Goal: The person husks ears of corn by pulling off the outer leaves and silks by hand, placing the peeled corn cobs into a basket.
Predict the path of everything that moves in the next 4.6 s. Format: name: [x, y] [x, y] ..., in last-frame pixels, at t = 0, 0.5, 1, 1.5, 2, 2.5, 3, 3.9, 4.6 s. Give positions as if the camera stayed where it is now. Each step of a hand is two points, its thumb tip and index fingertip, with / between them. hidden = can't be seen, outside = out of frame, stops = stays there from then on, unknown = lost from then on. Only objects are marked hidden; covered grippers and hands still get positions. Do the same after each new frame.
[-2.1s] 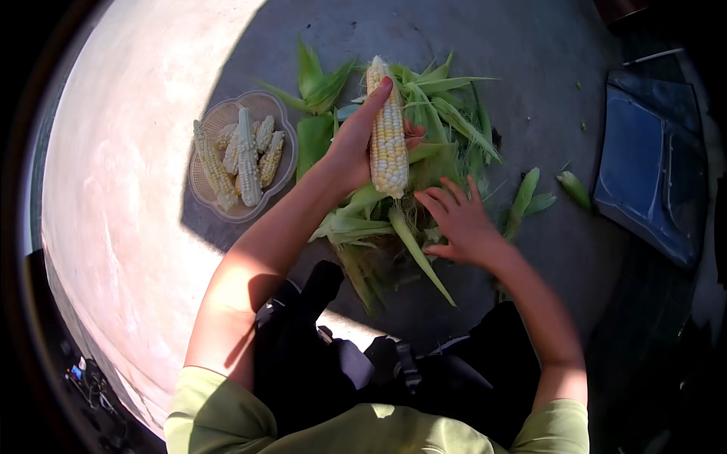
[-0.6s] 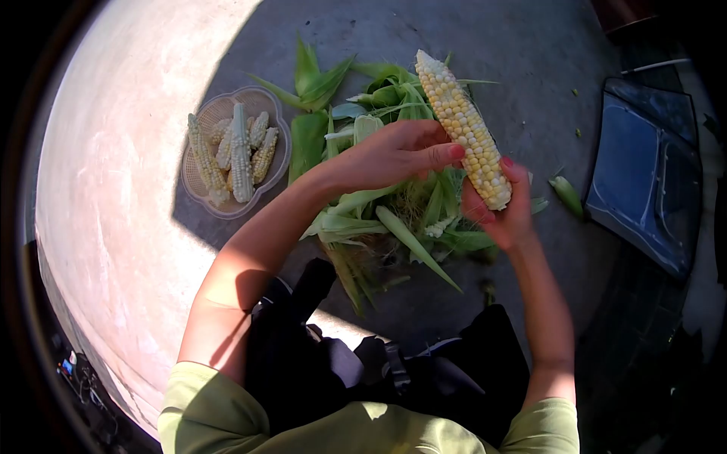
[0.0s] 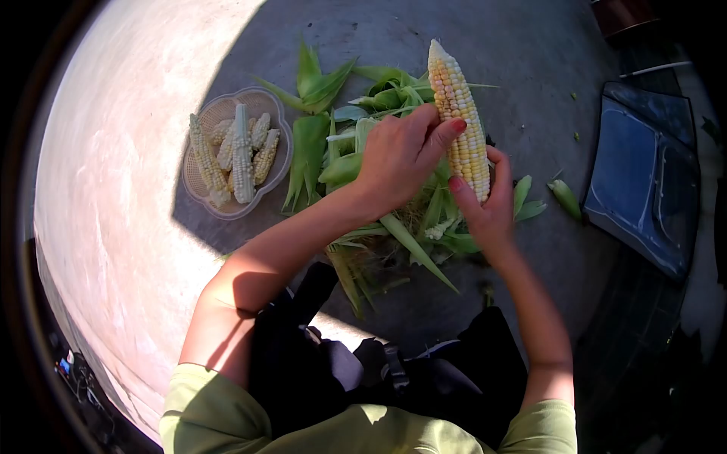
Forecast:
slender yellow and white corn cob: [459, 123] [463, 126] [465, 132] [474, 119] [464, 125] [424, 141] [419, 138] [412, 206] [253, 124]
left hand: [461, 124]/[434, 138] [404, 108]/[395, 97] [431, 153]/[415, 161] [447, 139]/[442, 165] [403, 107]/[397, 108] [417, 99]/[449, 128] [409, 105]/[436, 128] [432, 197]/[421, 212] [263, 128]/[246, 120]
right hand: [456, 176]/[472, 150] [467, 171]/[470, 154] [495, 156]/[477, 151] [508, 146]/[475, 143] [492, 154]/[462, 147] [451, 166]/[429, 171] [433, 174]/[434, 182] [465, 137]/[466, 163] [515, 184]/[520, 170]

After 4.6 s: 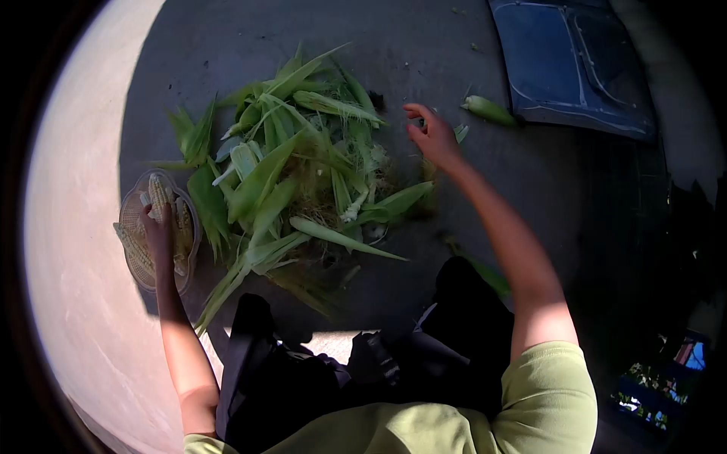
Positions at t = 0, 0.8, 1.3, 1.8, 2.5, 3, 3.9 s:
slender yellow and white corn cob: [159, 204] [175, 217] stops
short white ear of corn: [482, 270] [481, 224] [304, 197] [295, 205] [285, 197] [236, 150] [400, 113]
left hand: [165, 204]/[152, 204] [310, 185]/[308, 166] [317, 162]/[312, 161] [297, 173]/[295, 168] [274, 135]/[283, 135] [192, 128]/[199, 122] [280, 174]/[292, 187]
right hand: [408, 126]/[406, 109] [482, 206]/[490, 205] [325, 149]/[337, 116] [306, 163]/[308, 154] [297, 134]/[304, 148] [371, 182]/[380, 207] [428, 85]/[428, 91]

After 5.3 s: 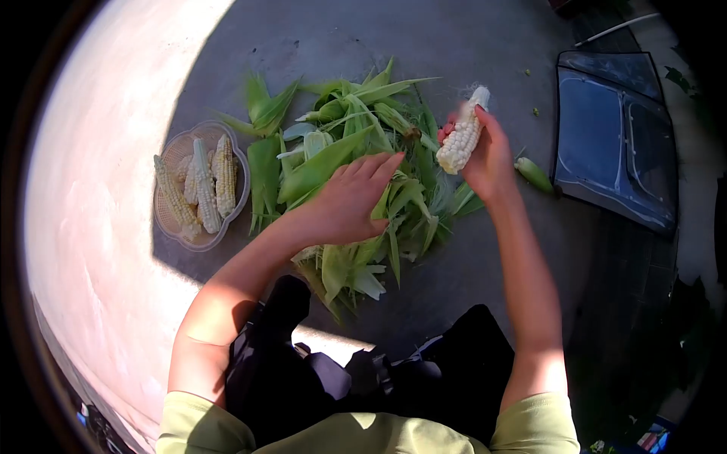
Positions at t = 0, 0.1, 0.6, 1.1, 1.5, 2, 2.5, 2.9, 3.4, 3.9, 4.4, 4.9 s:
short white ear of corn: [463, 132] [436, 139] [386, 160] [394, 164] [386, 127] [370, 156] [387, 176] [409, 151] [398, 156] [400, 148] [379, 150] [370, 164]
left hand: [381, 217]/[390, 150] [408, 204]/[393, 127] [370, 194]/[363, 147] [380, 177]/[409, 168] [392, 172]/[359, 117] [331, 87]/[368, 103] [359, 131]/[347, 165] [340, 122]/[342, 157] [393, 161]/[387, 162] [395, 171]/[394, 150] [368, 140]/[380, 136] [365, 154]/[369, 148]
right hand: [479, 105]/[469, 109] [449, 114]/[436, 113] [449, 102]/[425, 103] [438, 115]/[406, 142] [391, 141]/[385, 133] [362, 188]/[371, 165] [389, 194]/[393, 151] [410, 159]/[397, 139] [418, 142]/[391, 149] [421, 135]/[388, 148] [403, 143]/[380, 138] [399, 133]/[408, 146]

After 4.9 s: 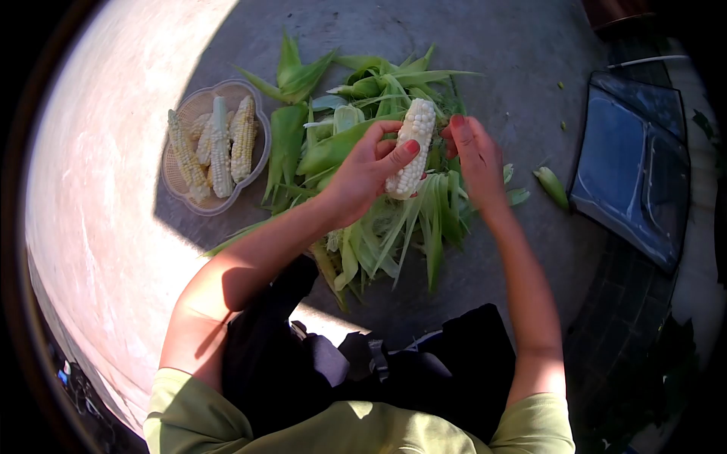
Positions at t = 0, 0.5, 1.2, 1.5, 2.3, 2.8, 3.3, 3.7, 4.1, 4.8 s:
short white ear of corn: [411, 149] [392, 148] [387, 144] [389, 150] [377, 150] [379, 163] [354, 144] [195, 116] [204, 126] [214, 135]
left hand: [411, 138]/[411, 132] [388, 126]/[396, 136] [378, 118]/[409, 135] [382, 125]/[413, 141] [375, 119]/[408, 129] [378, 129]/[399, 145] [349, 115]/[372, 129] [212, 119]/[189, 106] [214, 126]/[199, 105] [399, 210]/[406, 177]
right hand: [447, 123]/[450, 137] [438, 133]/[438, 150] [440, 120]/[433, 131] [443, 114]/[443, 129] [398, 161]/[401, 166] [439, 121]/[434, 135] [440, 136]/[436, 141] [534, 188]/[546, 178] [549, 197]/[558, 181] [552, 188]/[571, 178]

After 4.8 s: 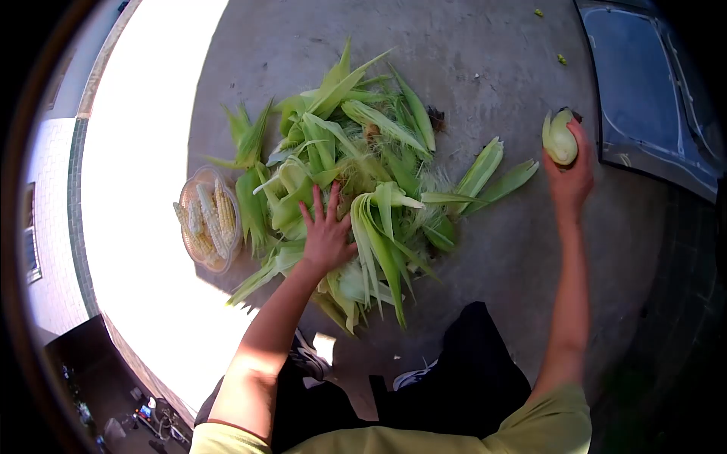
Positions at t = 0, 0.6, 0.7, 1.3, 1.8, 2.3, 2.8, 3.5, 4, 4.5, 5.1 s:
plump pale yellow ear of corn: [560, 137] [340, 248] [368, 262] [368, 265] [371, 259] [409, 206] [394, 264] [391, 277] [408, 299] [554, 258] [443, 298]
left hand: [360, 238]/[357, 203] [347, 222]/[330, 188] [374, 235]/[363, 201] [354, 236]/[349, 237] [339, 215]/[351, 213] [366, 217]/[363, 211] [326, 210]/[340, 182] [397, 214]/[365, 218] [350, 194]/[376, 169] [391, 262]/[387, 291] [418, 249]/[412, 235]
right hand: [548, 153]/[568, 130] [373, 231]/[368, 194] [378, 211]/[381, 177] [368, 237]/[366, 223] [371, 234]/[376, 225] [398, 152]/[403, 150] [354, 204]/[361, 190] [369, 265]/[381, 228] [403, 265]/[437, 192] [564, 151]/[531, 160] [432, 201]/[447, 181]

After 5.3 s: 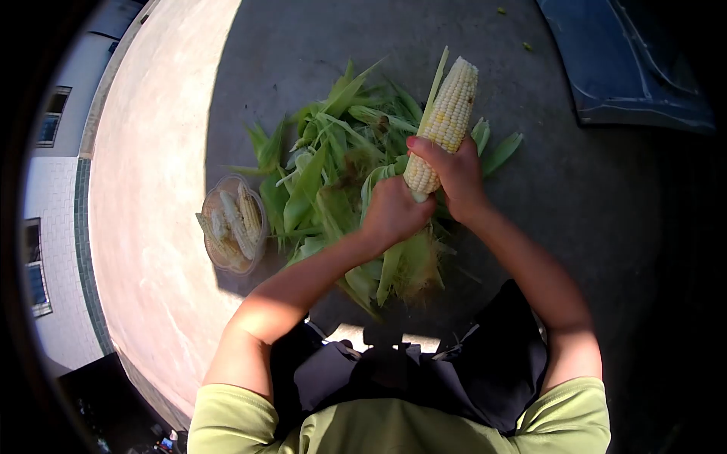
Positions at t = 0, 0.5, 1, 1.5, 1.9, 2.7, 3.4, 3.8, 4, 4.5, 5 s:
plump pale yellow ear of corn: [443, 128] [426, 162] [398, 158] [420, 167] [415, 168] [416, 153] [423, 155] [432, 145] [391, 152] [224, 226] [219, 217]
left hand: [431, 198]/[424, 190] [330, 160]/[319, 105] [400, 150]/[381, 109] [322, 130]/[319, 125] [406, 146]/[412, 131] [402, 151]/[412, 180] [405, 141]/[401, 172] [361, 119]/[375, 131] [373, 121]/[401, 138] [224, 214]/[230, 212] [244, 224]/[226, 212]
right hand: [416, 138]/[425, 125] [412, 187]/[409, 163] [385, 188]/[399, 155] [426, 156]/[420, 153] [438, 146]/[410, 152] [445, 159]/[416, 158] [451, 148]/[418, 164] [462, 143]/[420, 154] [433, 155]/[391, 176] [405, 229]/[394, 217] [434, 181]/[432, 160]

